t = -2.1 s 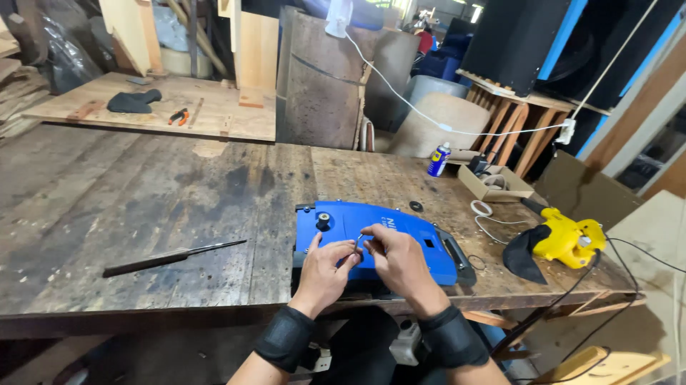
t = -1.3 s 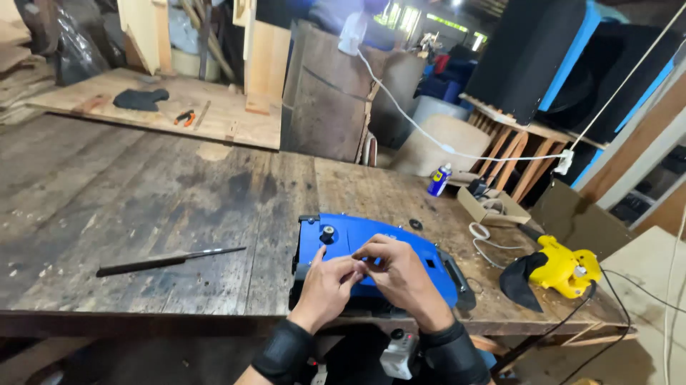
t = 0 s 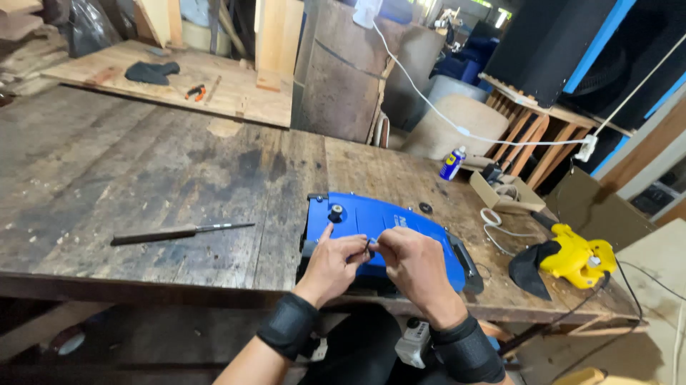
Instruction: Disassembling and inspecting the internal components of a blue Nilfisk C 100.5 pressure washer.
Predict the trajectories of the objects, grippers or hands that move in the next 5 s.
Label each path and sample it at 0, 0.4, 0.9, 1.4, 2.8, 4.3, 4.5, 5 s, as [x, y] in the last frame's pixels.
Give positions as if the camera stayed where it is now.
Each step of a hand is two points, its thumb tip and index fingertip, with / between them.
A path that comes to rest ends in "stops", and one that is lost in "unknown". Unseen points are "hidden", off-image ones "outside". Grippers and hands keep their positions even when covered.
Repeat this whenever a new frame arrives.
small metal hex key: [372, 245] [367, 240] [370, 238] [372, 243] [397, 245] [452, 267] [454, 265] [442, 264]
left hand: [366, 255]/[369, 252] [362, 255]/[362, 260] [366, 258]/[368, 258] [365, 258]/[369, 257] [372, 292]/[376, 237] [430, 301]/[441, 254] [438, 296]/[442, 269] [433, 268]/[439, 262]
right hand: [376, 246]/[383, 246] [374, 245]/[370, 233] [364, 234]/[379, 238] [387, 245]/[367, 229] [412, 239]/[409, 257] [467, 260]/[457, 263] [471, 258]/[459, 259] [456, 259]/[446, 263]

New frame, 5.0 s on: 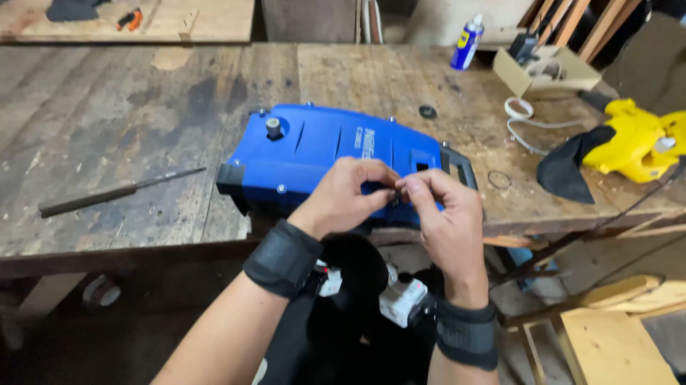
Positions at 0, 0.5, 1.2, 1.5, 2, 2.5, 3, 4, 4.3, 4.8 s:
small metal hex key: [399, 189] [402, 190] [398, 184] [396, 185] [393, 182] [399, 176] [404, 182] [398, 189] [395, 185] [383, 184]
left hand: [389, 195]/[398, 187] [395, 203]/[399, 190] [394, 204]/[394, 190] [395, 204]/[393, 188] [398, 205]/[397, 196] [398, 206]/[396, 198] [396, 202]/[395, 189] [390, 211]/[389, 204] [397, 211]/[393, 205] [384, 208]/[391, 188]
right hand: [412, 181]/[402, 188] [412, 181]/[407, 188] [404, 188]/[396, 176] [394, 192]/[397, 178] [405, 180]/[403, 163] [399, 185]/[396, 166] [399, 181]/[412, 184] [418, 187]/[396, 188] [405, 190]/[400, 176] [379, 176]/[393, 189]

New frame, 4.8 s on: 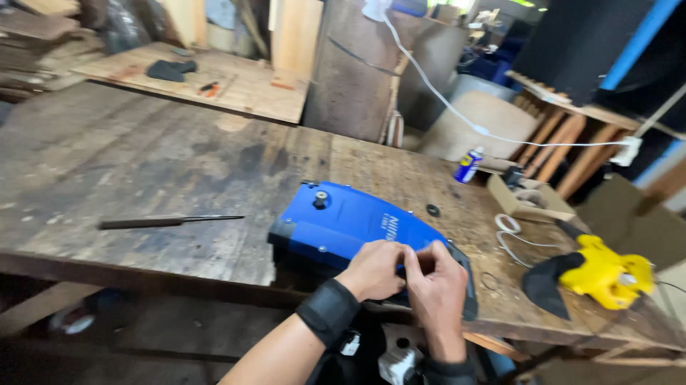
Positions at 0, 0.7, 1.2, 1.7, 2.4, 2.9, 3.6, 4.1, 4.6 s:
small metal hex key: [407, 258] [420, 265] [413, 257] [419, 264] [418, 258] [424, 255] [423, 265] [424, 283] [426, 270]
left hand: [405, 277]/[411, 262] [416, 280]/[409, 273] [413, 274]/[408, 268] [418, 281]/[410, 272] [421, 279]/[416, 274] [424, 281]/[419, 271] [422, 283]/[417, 280] [421, 290]/[418, 282] [419, 284]/[414, 279]
right hand: [407, 250]/[416, 263] [429, 255]/[428, 243] [419, 256]/[424, 259] [433, 273]/[420, 259] [425, 255]/[425, 247] [425, 261]/[426, 250] [432, 270]/[423, 261] [435, 256]/[440, 250] [437, 264]/[436, 250]

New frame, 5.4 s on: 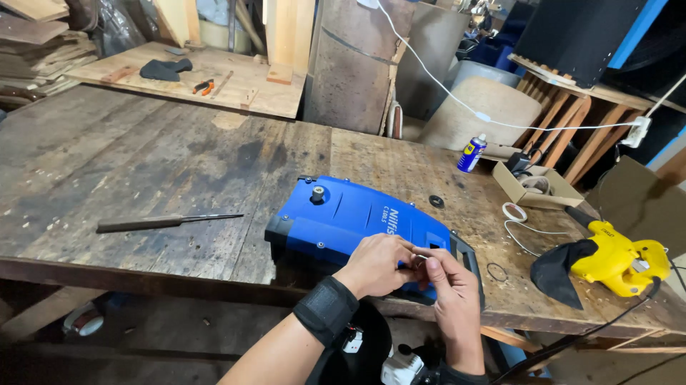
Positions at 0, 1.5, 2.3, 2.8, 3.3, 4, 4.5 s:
small metal hex key: [420, 256] [414, 253] [418, 249] [421, 253] [417, 248] [410, 244] [422, 257]
left hand: [416, 276]/[413, 275] [416, 270]/[416, 257] [421, 277]/[411, 268] [418, 277]/[407, 270] [419, 270]/[417, 260] [415, 263]/[414, 254] [426, 283]/[418, 275]
right hand: [430, 259]/[413, 252] [415, 254]/[425, 256] [424, 256]/[419, 239] [422, 255]/[428, 245] [420, 253]/[423, 250] [415, 246]/[420, 245] [428, 261]/[426, 244]

